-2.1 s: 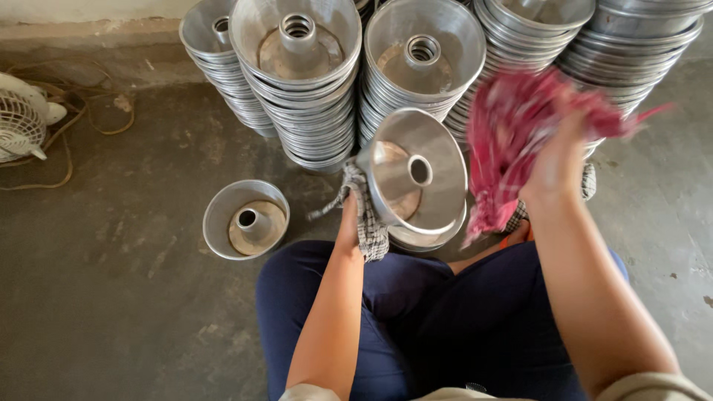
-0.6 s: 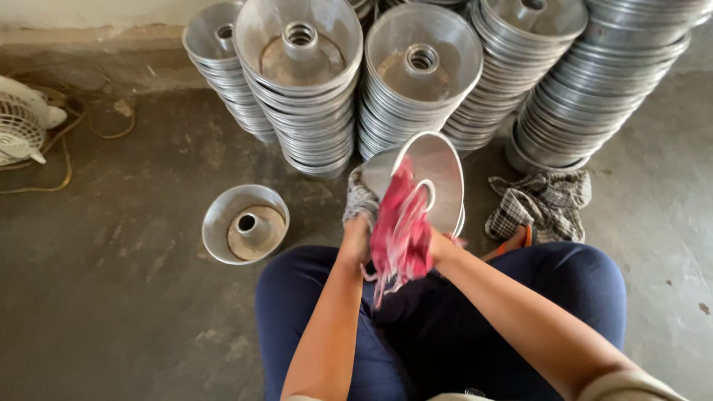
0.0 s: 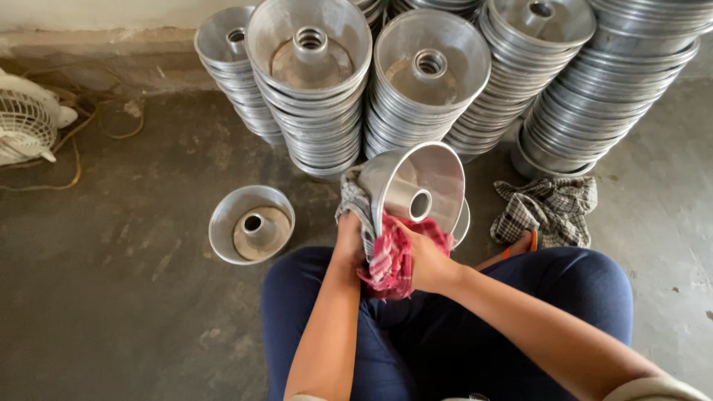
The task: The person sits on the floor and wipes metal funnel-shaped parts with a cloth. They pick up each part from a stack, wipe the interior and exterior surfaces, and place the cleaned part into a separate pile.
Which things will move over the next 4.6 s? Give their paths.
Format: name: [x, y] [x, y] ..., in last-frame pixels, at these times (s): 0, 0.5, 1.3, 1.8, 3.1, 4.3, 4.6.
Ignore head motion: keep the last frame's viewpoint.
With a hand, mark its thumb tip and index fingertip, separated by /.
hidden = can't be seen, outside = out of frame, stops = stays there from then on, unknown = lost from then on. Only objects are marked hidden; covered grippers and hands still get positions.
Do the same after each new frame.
aluminium tube cake pan: [412, 195] [417, 195] [419, 194] [413, 195] [401, 183] [412, 178] [420, 193]
red striped cloth: [396, 256] [397, 260] [386, 251] [400, 262] [418, 213] [432, 217] [412, 250]
grey checked cloth: [355, 204] [358, 207] [361, 200] [361, 207] [361, 205] [377, 206] [366, 205]
left hand: [363, 207]/[374, 205] [362, 201]/[375, 200] [370, 203]/[380, 206] [368, 201]/[376, 205] [382, 213]/[383, 208] [393, 219]/[399, 217] [375, 209]/[383, 207]
right hand: [387, 267]/[386, 227] [401, 264]/[389, 224] [385, 255]/[383, 232] [391, 262]/[385, 236] [426, 187]/[410, 191] [424, 208]/[416, 199] [403, 260]/[393, 245]

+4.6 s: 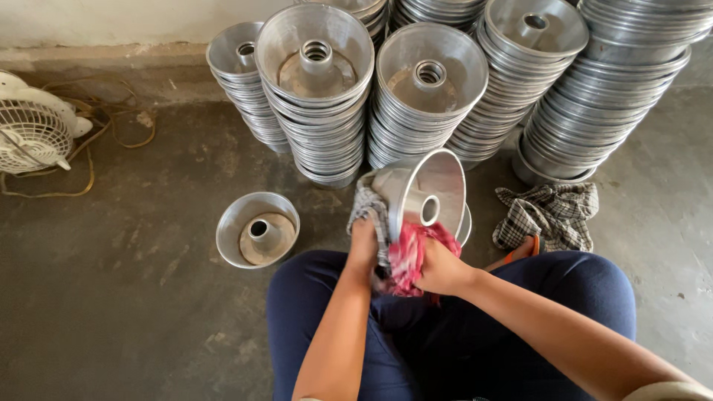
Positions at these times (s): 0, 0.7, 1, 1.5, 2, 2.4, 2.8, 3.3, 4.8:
aluminium tube cake pan: [423, 200] [410, 200] [410, 192] [411, 202] [420, 202] [430, 199] [410, 202] [429, 213] [259, 223]
red striped cloth: [414, 256] [444, 221] [446, 188] [444, 233] [426, 232] [427, 201] [420, 256] [469, 212] [316, 208]
grey checked cloth: [370, 212] [367, 216] [372, 220] [373, 221] [379, 224] [384, 231] [362, 220] [385, 222] [376, 223]
left hand: [379, 216]/[387, 214] [376, 211]/[382, 212] [367, 204]/[377, 201] [387, 225]/[387, 214] [384, 225]/[389, 222] [403, 223]/[407, 215] [368, 212]/[373, 205] [400, 226]/[403, 216] [369, 205]/[389, 203]
right hand: [406, 266]/[396, 251] [443, 227]/[424, 209] [444, 211]/[428, 172] [429, 191]/[409, 201] [405, 222]/[401, 210] [425, 204]/[416, 208] [427, 249]/[424, 220] [427, 227]/[414, 206] [302, 213]/[309, 215]

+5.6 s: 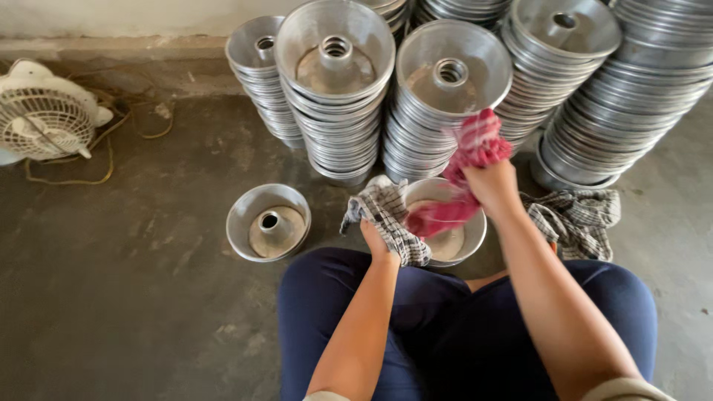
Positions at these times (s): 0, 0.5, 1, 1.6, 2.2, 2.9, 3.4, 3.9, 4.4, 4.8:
red striped cloth: [468, 167] [473, 207] [475, 208] [473, 212] [476, 217] [457, 210] [458, 209] [458, 207] [474, 224] [480, 220]
grey checked cloth: [385, 217] [390, 211] [363, 209] [391, 215] [388, 214] [380, 209] [382, 208] [382, 207] [384, 205] [399, 200]
left hand: [371, 201]/[385, 192] [381, 200]/[389, 197] [385, 201]/[374, 205] [397, 204]/[393, 202] [399, 198]/[397, 198] [421, 185]/[423, 183] [423, 183]/[425, 181] [424, 183]/[427, 183] [407, 190]/[411, 185] [407, 187]/[399, 182]
right hand: [458, 159]/[462, 151] [482, 211]/[493, 209] [485, 209]/[491, 208] [482, 211]/[491, 212] [484, 219]/[494, 221] [468, 201]/[468, 199] [469, 199]/[470, 198] [469, 199]/[470, 198] [472, 221]/[479, 214] [479, 216]/[483, 205]

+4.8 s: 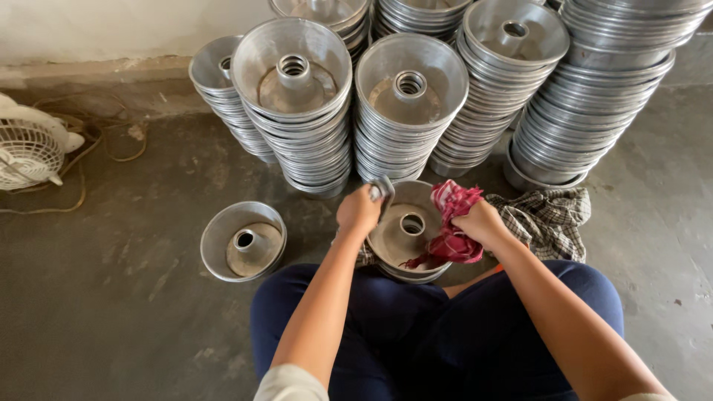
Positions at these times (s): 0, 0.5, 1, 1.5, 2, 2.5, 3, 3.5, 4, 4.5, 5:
aluminium tube cake pan: [411, 226] [401, 208] [398, 218] [398, 215] [408, 192] [416, 211] [391, 190] [398, 197] [395, 206] [406, 211] [410, 210]
red striped cloth: [453, 223] [453, 208] [446, 240] [452, 235] [461, 196] [461, 218] [419, 200] [420, 205] [427, 248] [435, 259] [388, 232]
grey checked cloth: [373, 208] [308, 199] [307, 199] [317, 202] [355, 209] [363, 216] [350, 212] [350, 214] [358, 218] stops
dark plaid cloth: [539, 232] [539, 232] [539, 232] [539, 232] [539, 232] [539, 232] [539, 232] [521, 222] [445, 164] [414, 203] [406, 201]
left hand: [380, 195]/[373, 190] [285, 183]/[304, 170] [289, 182]/[307, 167] [305, 177]/[323, 166] [357, 192]/[375, 189] [373, 205]/[379, 198] [357, 201]/[361, 192] [355, 202]/[367, 194] [365, 205]/[370, 198] [368, 205]/[375, 198] [364, 200]/[383, 196]
right hand: [452, 219]/[456, 207] [446, 209]/[452, 198] [436, 237]/[440, 223] [446, 229]/[448, 214] [461, 203]/[467, 195] [392, 222]/[393, 205] [415, 175]/[411, 185] [504, 204]/[513, 199] [475, 124]/[476, 112] [428, 235]/[404, 187] [429, 215]/[411, 195]

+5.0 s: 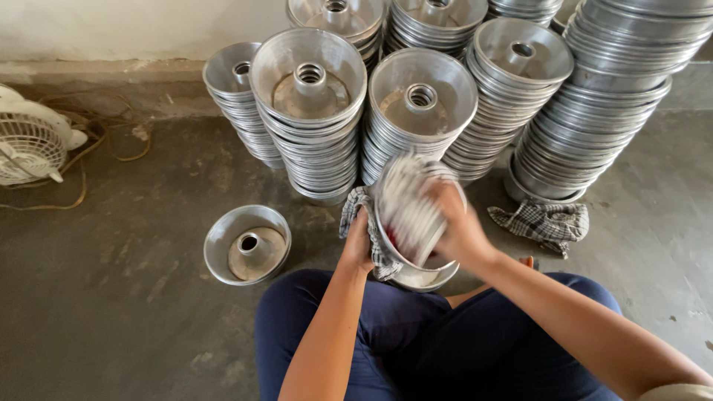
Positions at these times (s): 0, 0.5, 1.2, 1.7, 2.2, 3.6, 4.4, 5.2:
aluminium tube cake pan: [414, 217] [413, 220] [415, 207] [415, 220] [414, 217] [392, 192] [403, 201] [403, 207]
red striped cloth: [394, 237] [414, 233] [412, 233] [407, 288] [399, 289] [410, 208] [423, 255] [406, 275]
dark plaid cloth: [414, 206] [414, 206] [423, 199] [406, 258] [389, 266] [416, 173] [413, 229] [404, 243]
left hand: [368, 207]/[387, 204] [386, 225]/[384, 211] [385, 221]/[383, 208] [372, 215]/[376, 208] [367, 216]/[366, 205] [382, 219]/[376, 208] [384, 217]/[378, 211] [368, 211]/[365, 209]
right hand: [434, 222]/[418, 202] [414, 208]/[415, 194] [429, 217]/[416, 212] [398, 281]/[412, 265] [385, 277]/[383, 244] [383, 210]/[385, 196] [400, 224]/[403, 216] [389, 263]/[392, 232]

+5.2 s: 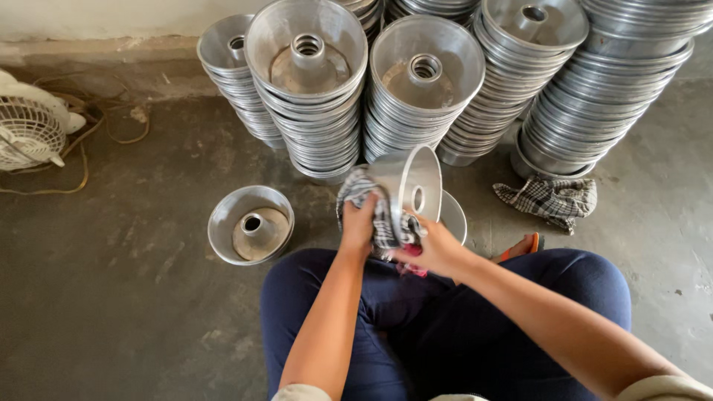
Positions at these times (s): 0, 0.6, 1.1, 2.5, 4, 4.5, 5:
aluminium tube cake pan: [410, 192] [410, 195] [381, 181] [243, 219] stops
aluminium tube cake pan: [443, 223] [443, 223] [443, 223] [443, 223] [419, 229] stops
red striped cloth: [412, 262] [433, 228] [448, 202] [392, 169] [476, 232] [476, 235] [482, 247]
grey checked cloth: [368, 204] [370, 208] [338, 213] [361, 222] [356, 223] [357, 220] [362, 214]
dark plaid cloth: [409, 232] [425, 218] [456, 158] [393, 115] [461, 200] [504, 212] [501, 238]
left hand: [375, 196]/[371, 194] [382, 197]/[376, 192] [320, 187]/[345, 173] [345, 198]/[356, 199] [373, 205]/[372, 205] [374, 200]/[374, 200] [375, 199]/[373, 198]
right hand: [395, 250]/[398, 217] [417, 240]/[409, 213] [441, 175]/[443, 172] [408, 143]/[409, 139] [452, 211]/[464, 199] [452, 210]/[458, 206] [452, 221]/[462, 222]

